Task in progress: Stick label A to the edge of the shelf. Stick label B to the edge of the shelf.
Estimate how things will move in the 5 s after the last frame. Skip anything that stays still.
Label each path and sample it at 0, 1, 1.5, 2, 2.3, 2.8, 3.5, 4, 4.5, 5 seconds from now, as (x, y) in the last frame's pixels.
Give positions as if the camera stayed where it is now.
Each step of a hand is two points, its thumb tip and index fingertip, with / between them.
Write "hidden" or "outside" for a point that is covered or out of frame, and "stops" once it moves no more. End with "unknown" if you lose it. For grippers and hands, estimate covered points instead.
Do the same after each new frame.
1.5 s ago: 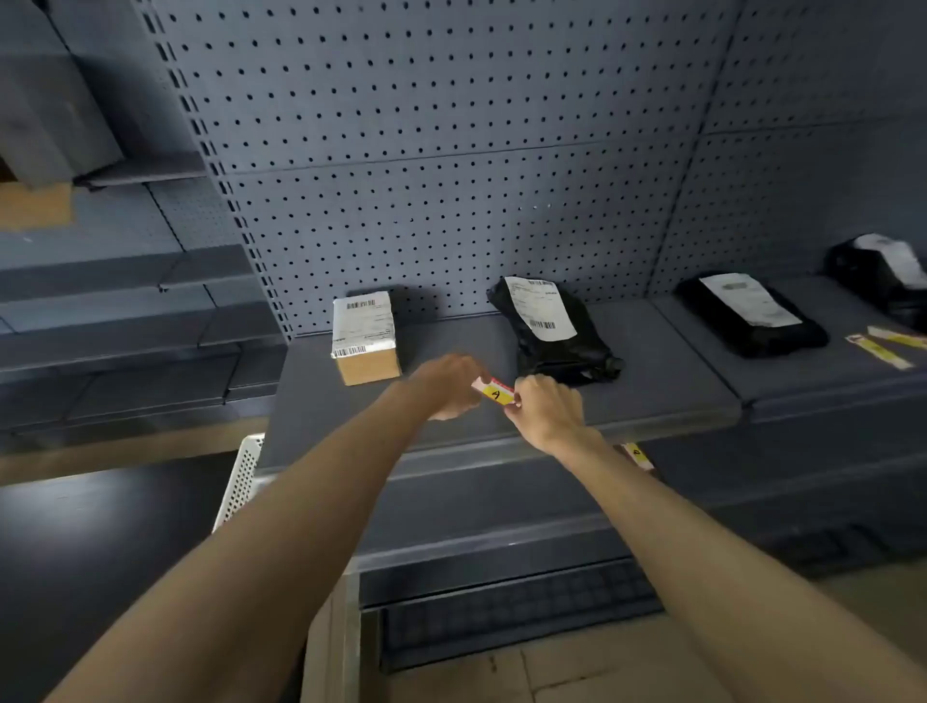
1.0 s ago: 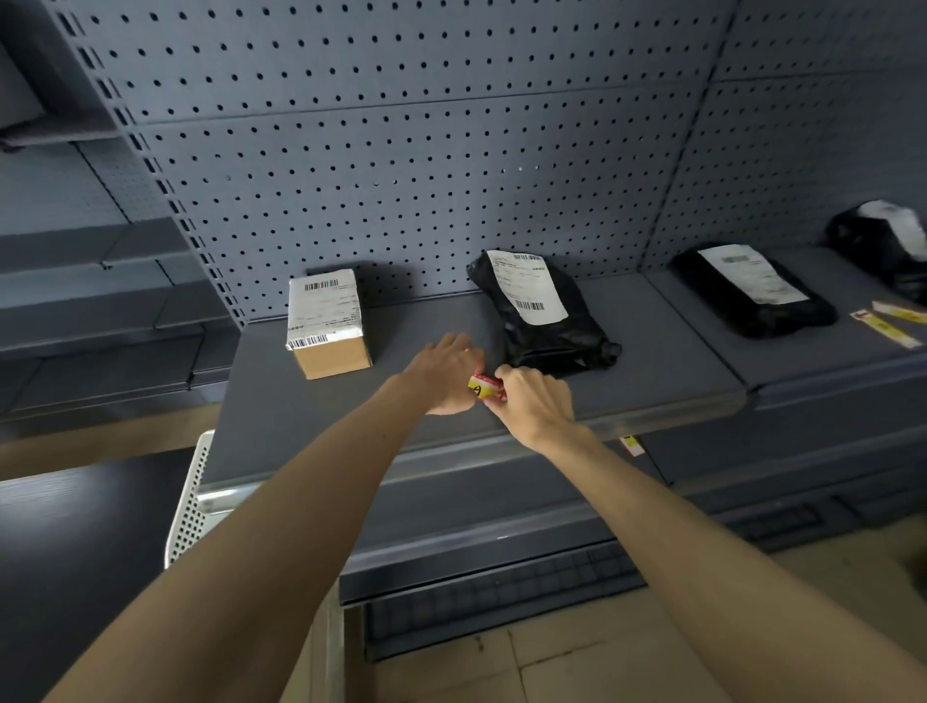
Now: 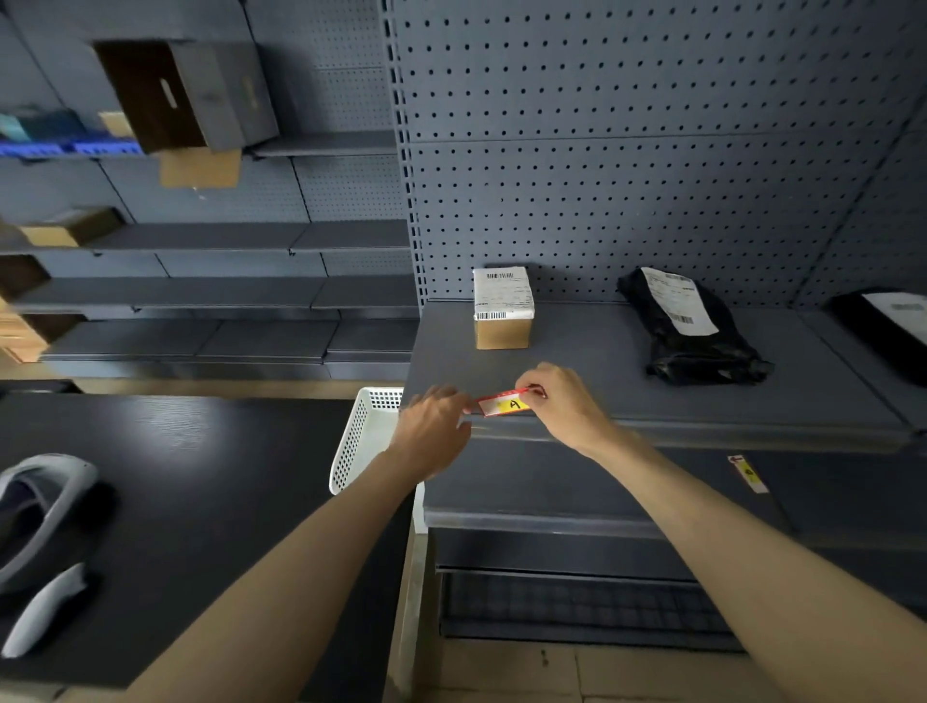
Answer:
red and yellow label A: (505, 403) (498, 423) stops
red and yellow label B: (747, 473) (747, 473) (747, 473) (747, 473) (747, 473) (747, 473) (774, 485) (805, 512) (790, 402) (745, 421)
left hand: (468, 418)/(475, 407) (469, 429)/(475, 414) (645, 475)/(636, 468) (879, 492)/(857, 484) (858, 508)/(834, 505) (797, 494)/(751, 480) (771, 489)/(765, 484) (794, 511)/(793, 507) (721, 426)/(716, 408) (714, 438)/(714, 427)
right hand: (525, 391)/(517, 398) (514, 409)/(518, 393) (724, 485)/(741, 495) outside outside (812, 491)/(814, 492) (794, 489)/(792, 482) (835, 507)/(832, 509) (825, 389)/(815, 395) (769, 396)/(759, 406)

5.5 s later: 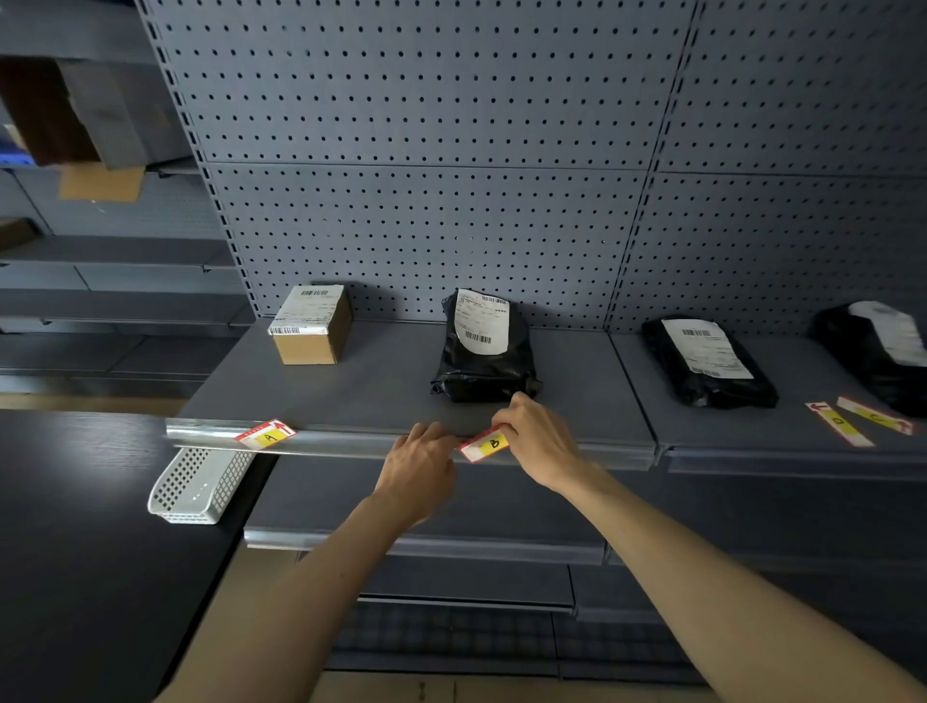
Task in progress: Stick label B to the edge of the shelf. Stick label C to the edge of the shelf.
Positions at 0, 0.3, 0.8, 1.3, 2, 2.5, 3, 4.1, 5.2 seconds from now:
red and yellow label C: (875, 415) (875, 415) (875, 415) (873, 415) (848, 422) (788, 391) (764, 428) (746, 458) (763, 451)
left hand: (450, 454)/(461, 436) (494, 432)/(486, 424) (752, 384)/(737, 377) (909, 397)/(889, 387) (867, 399)/(868, 387) (815, 386)/(806, 386) (746, 452)/(741, 444) (744, 469)/(745, 451) (869, 431)/(813, 410)
right hand: (500, 420)/(494, 421) (546, 415)/(555, 403) (859, 407)/(871, 417) outside (901, 405)/(902, 402) (850, 379)/(854, 385) (822, 415)/(809, 418) (778, 439)/(764, 438) (919, 416)/(914, 411)

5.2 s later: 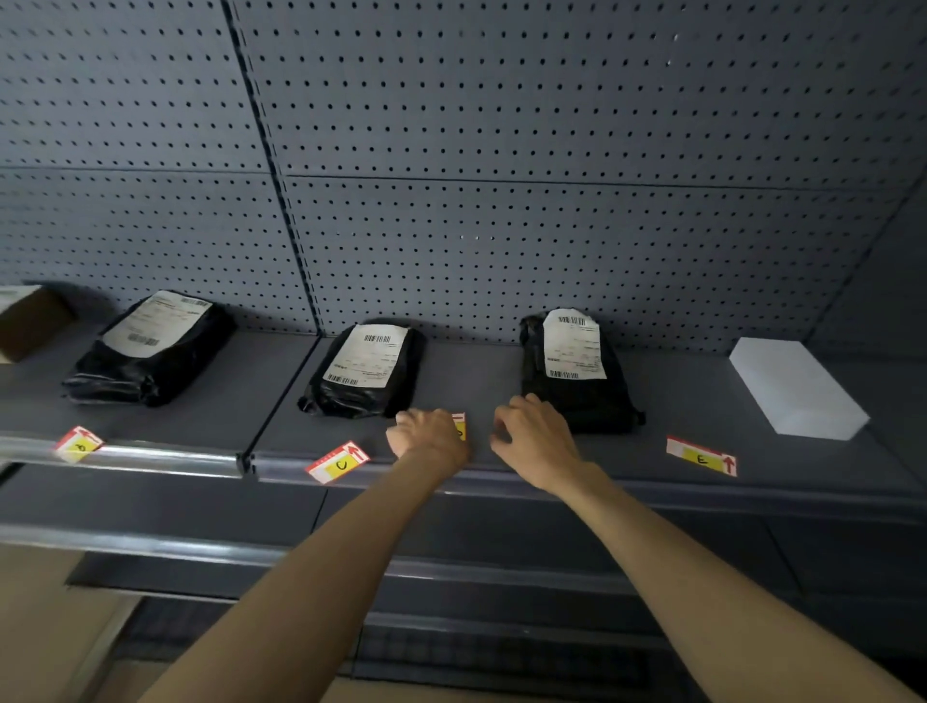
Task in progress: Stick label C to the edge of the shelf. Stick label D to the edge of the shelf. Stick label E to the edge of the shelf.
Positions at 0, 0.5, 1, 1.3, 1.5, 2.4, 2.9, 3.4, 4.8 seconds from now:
red and yellow label D: (458, 428) (471, 420) (578, 458) (617, 469) (609, 473) (586, 481) stops
red and yellow label E: (701, 455) (701, 455) (701, 455) (701, 455) (701, 455) (701, 455) (701, 455) (718, 459) outside
left hand: (466, 444)/(431, 421) (458, 425)/(448, 418) (558, 463)/(559, 453) (564, 485)/(565, 472) (560, 492)/(566, 472) (559, 488)/(565, 473) (652, 439)/(650, 430) (714, 457)/(705, 429) (849, 492)/(820, 487)
right hand: (492, 431)/(500, 425) (502, 423)/(506, 409) (604, 452)/(599, 450) (646, 467)/(637, 463) (641, 470)/(634, 465) (607, 463)/(597, 461) (707, 441)/(718, 439) (733, 459)/(744, 445) outside/(924, 480)

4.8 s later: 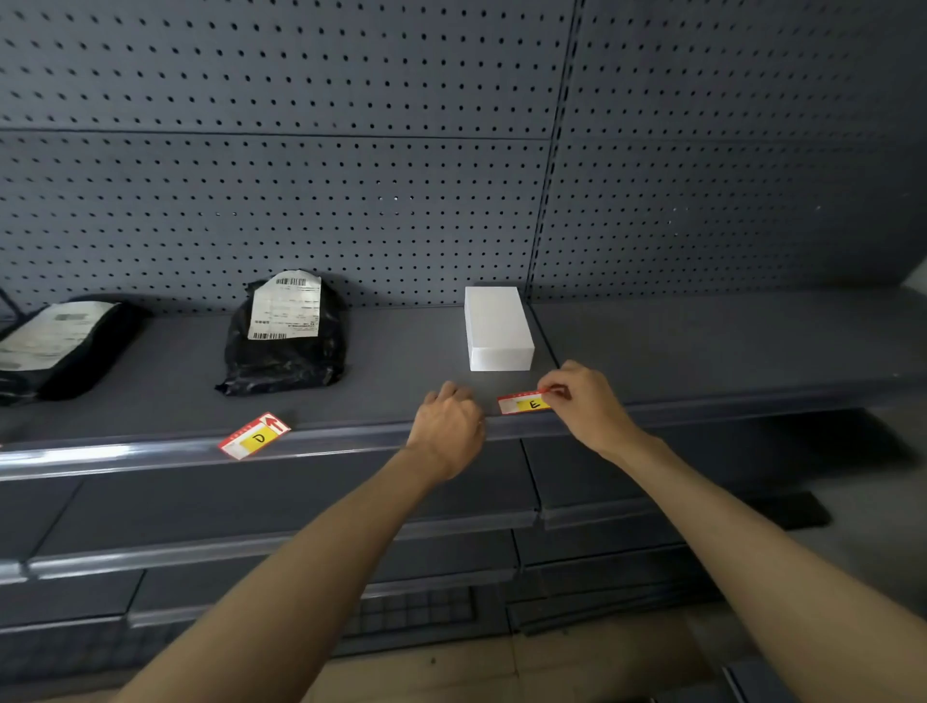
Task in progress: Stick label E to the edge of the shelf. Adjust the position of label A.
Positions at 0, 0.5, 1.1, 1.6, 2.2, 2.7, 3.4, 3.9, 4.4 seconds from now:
red and yellow label E: (527, 401) (530, 402) (524, 413) (519, 422) (502, 430) hidden hidden hidden hidden
left hand: (482, 413)/(473, 413) (486, 432)/(488, 411) (485, 433)/(488, 421) (471, 414)/(467, 404) (4, 399)/outside unknown
right hand: (547, 394)/(538, 395) (540, 390)/(537, 395) (530, 396)/(526, 401) (518, 388)/(523, 372) (106, 387)/(170, 369) outside outside outside outside

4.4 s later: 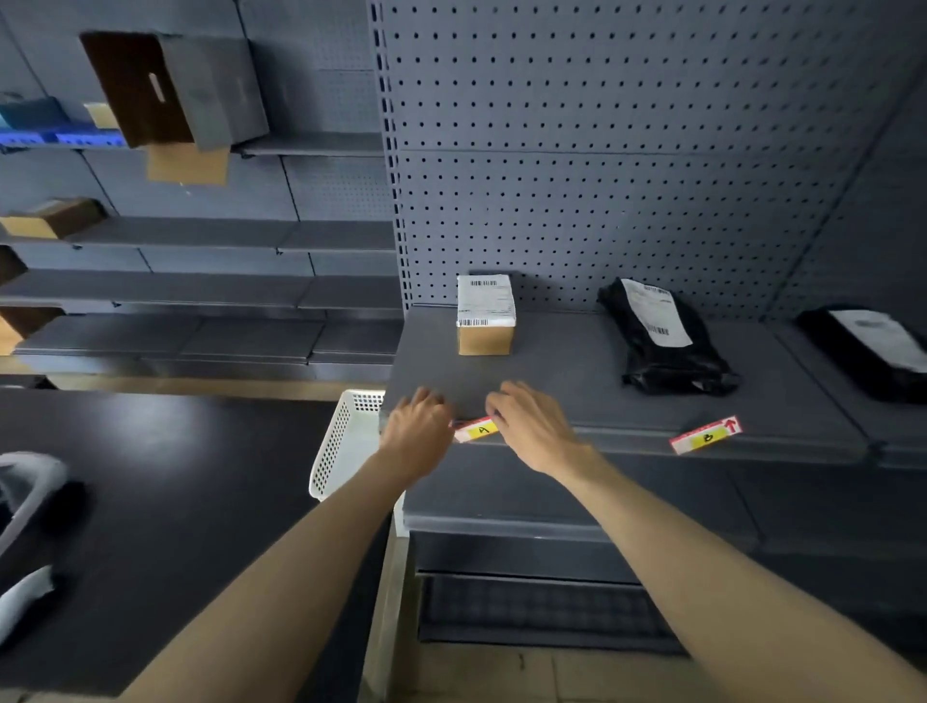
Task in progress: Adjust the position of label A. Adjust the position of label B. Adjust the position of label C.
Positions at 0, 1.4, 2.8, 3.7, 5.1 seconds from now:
left hand: (451, 420)/(447, 413) (698, 417)/(685, 405) (792, 396)/(774, 394) outside outside
right hand: (498, 408)/(496, 412) (749, 410)/(745, 398) (868, 403)/(863, 397) outside outside

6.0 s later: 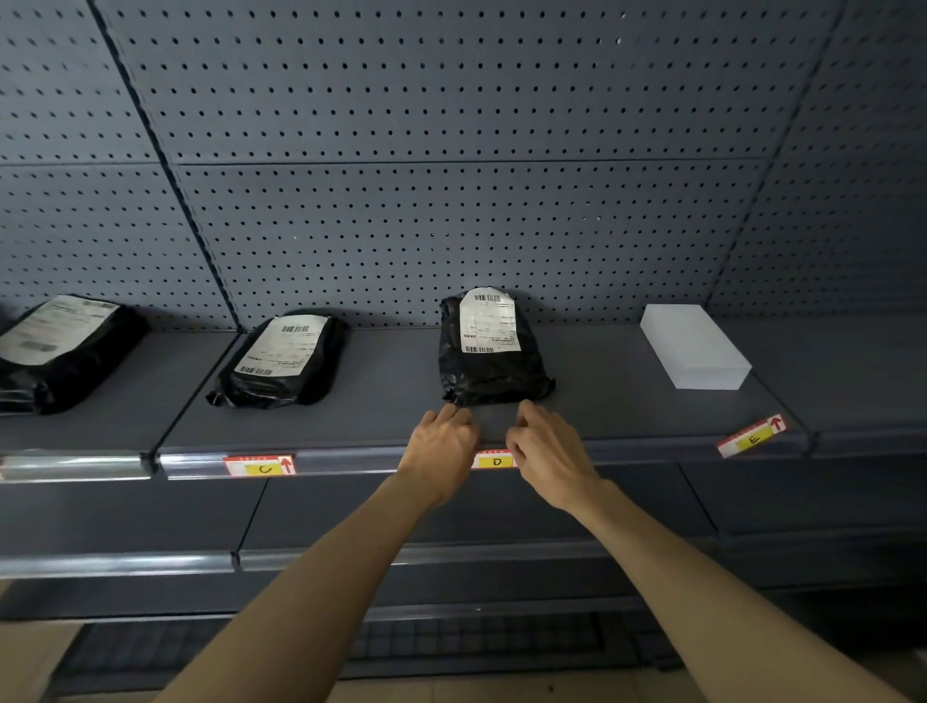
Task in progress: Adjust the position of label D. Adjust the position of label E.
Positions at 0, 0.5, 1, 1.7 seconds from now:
red and yellow label E: (752, 436) (752, 436) (736, 439) (718, 446)
left hand: (468, 440)/(470, 439) (575, 396)/(548, 406) (740, 403)/(708, 412) (732, 429)/(726, 422)
right hand: (515, 443)/(517, 446) (644, 404)/(677, 418) (805, 401)/(809, 402) (788, 428)/(781, 426)

